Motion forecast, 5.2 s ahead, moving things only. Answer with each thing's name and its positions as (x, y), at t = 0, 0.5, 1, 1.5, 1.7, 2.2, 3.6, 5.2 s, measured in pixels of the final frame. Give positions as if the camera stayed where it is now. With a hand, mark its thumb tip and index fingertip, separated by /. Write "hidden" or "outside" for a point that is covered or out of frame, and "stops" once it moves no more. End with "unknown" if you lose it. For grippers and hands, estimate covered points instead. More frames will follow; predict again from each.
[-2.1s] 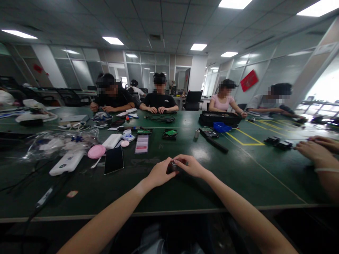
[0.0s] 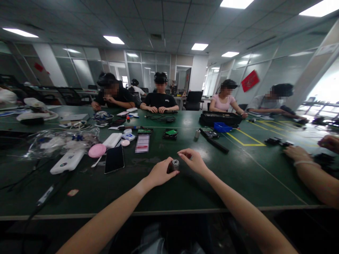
right hand: (180, 155)/(178, 154) (182, 165)/(182, 163) (181, 158)/(181, 158) (178, 161)/(176, 161) (178, 159)/(176, 159) (177, 161)/(175, 159) (181, 164)/(180, 163) unknown

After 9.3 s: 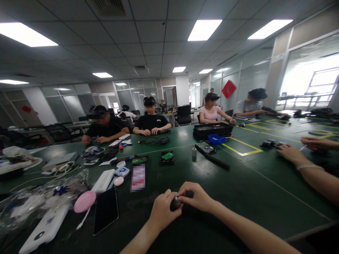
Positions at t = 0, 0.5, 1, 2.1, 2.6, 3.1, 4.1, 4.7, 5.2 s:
small silver cylindrical motor: (177, 202) (177, 202) (176, 203) (177, 205) (178, 214) (178, 218) (179, 224) stops
left hand: (179, 206)/(179, 199) (181, 207)/(180, 200) (183, 208)/(181, 199) (184, 211)/(180, 203) (188, 220)/(179, 213) (189, 230)/(179, 223) (188, 241)/(185, 221) stops
right hand: (180, 201)/(178, 197) (180, 201)/(178, 197) (179, 203)/(178, 200) (179, 207)/(179, 205) (179, 212)/(179, 209) (179, 222)/(177, 216) (185, 210)/(184, 194) (193, 220)/(180, 202) (189, 216)/(184, 207)

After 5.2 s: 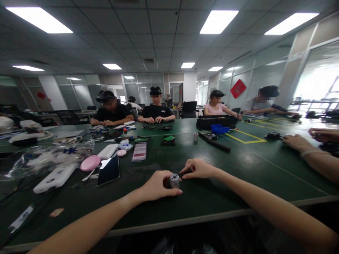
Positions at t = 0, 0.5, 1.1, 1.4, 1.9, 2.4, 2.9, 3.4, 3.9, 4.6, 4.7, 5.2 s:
left hand: (182, 193)/(180, 183) (182, 193)/(180, 183) (182, 193)/(179, 182) (181, 193)/(177, 183) (181, 192)/(177, 185) (181, 193)/(178, 183) (182, 193)/(180, 182) (182, 192)/(176, 185) (180, 190)/(179, 180) (179, 187)/(177, 178) stops
right hand: (185, 179)/(181, 174) (173, 159)/(172, 159) (175, 175)/(172, 175) (175, 173)/(173, 174) (173, 180)/(173, 178) (174, 177)/(173, 175) (175, 177)/(173, 175) (174, 178)/(173, 177) (185, 166)/(183, 164) (186, 176)/(186, 174) (180, 168)/(180, 167) (176, 170)/(175, 169)

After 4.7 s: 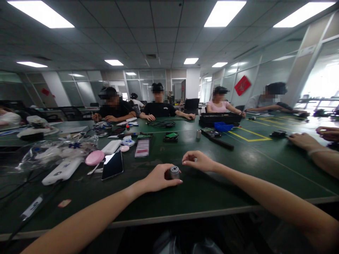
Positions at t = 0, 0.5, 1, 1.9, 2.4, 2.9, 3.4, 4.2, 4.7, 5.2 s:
right hand: (184, 164)/(183, 163) (179, 166)/(178, 165) (176, 168)/(174, 166) (184, 160)/(181, 160) (192, 175)/(189, 174) (180, 163)/(177, 164) (177, 166)/(175, 166) (175, 168)/(175, 168) (175, 168)/(173, 166) (179, 169)/(173, 169)

